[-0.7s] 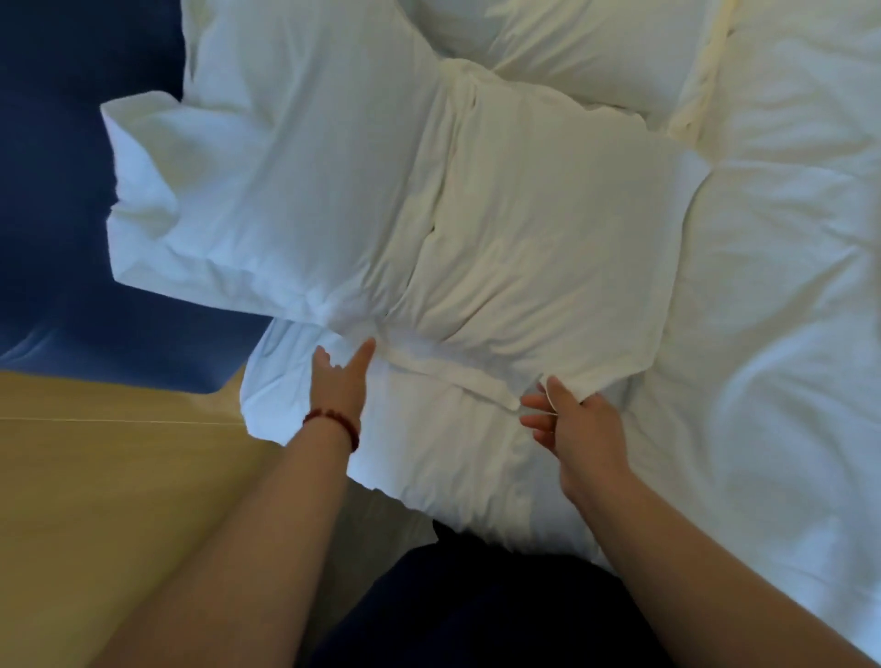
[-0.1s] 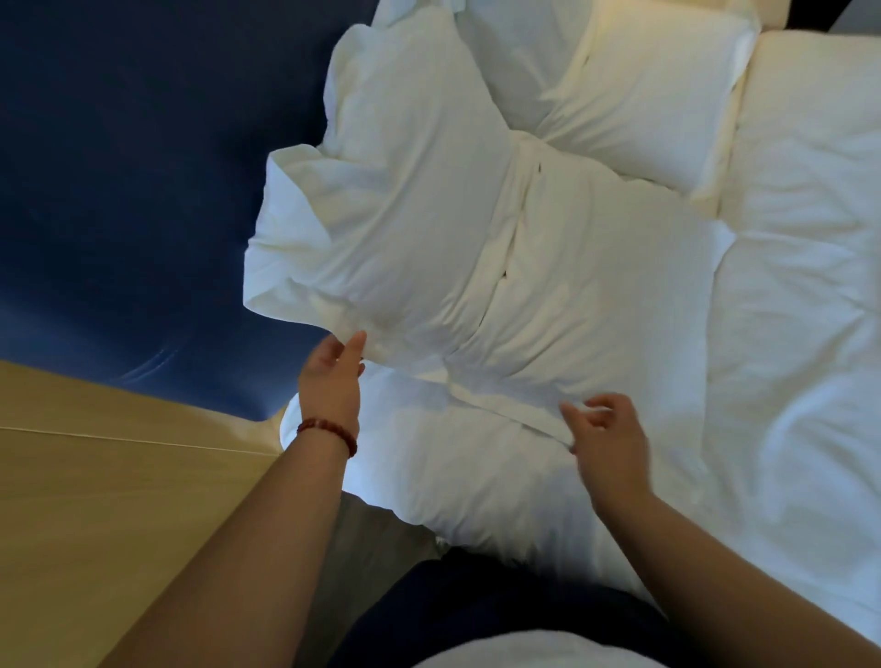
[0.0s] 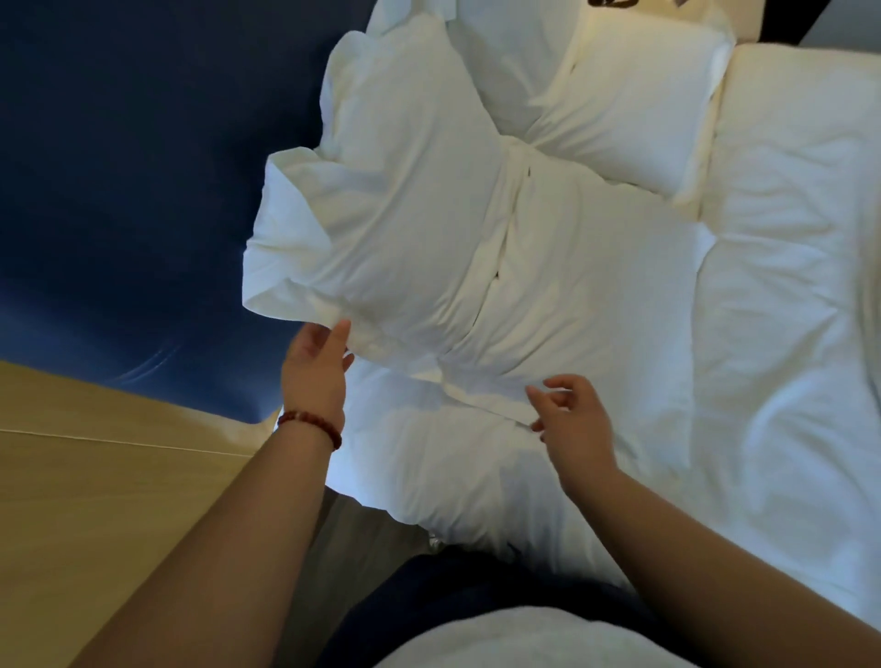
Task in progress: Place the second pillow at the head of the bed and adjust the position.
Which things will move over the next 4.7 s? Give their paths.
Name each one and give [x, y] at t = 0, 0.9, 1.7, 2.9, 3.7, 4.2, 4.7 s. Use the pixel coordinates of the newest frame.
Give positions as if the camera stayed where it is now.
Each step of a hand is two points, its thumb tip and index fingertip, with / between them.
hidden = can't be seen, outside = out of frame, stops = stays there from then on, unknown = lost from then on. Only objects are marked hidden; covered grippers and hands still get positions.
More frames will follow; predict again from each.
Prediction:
white pillow: [491, 248] [483, 222] [471, 239] [491, 166] [472, 209] [487, 233] [488, 232]
left hand: [342, 323]/[338, 349] [342, 212]/[276, 139] [290, 167]/[247, 147] [228, 126]/[223, 101] [441, 205]/[437, 166] [468, 257]/[461, 214] [471, 330]/[461, 287]
right hand: [530, 387]/[544, 389] [448, 243]/[460, 239] [308, 114]/[272, 77] outside [461, 200]/[479, 183] [500, 293]/[515, 262] [525, 338]/[533, 308]

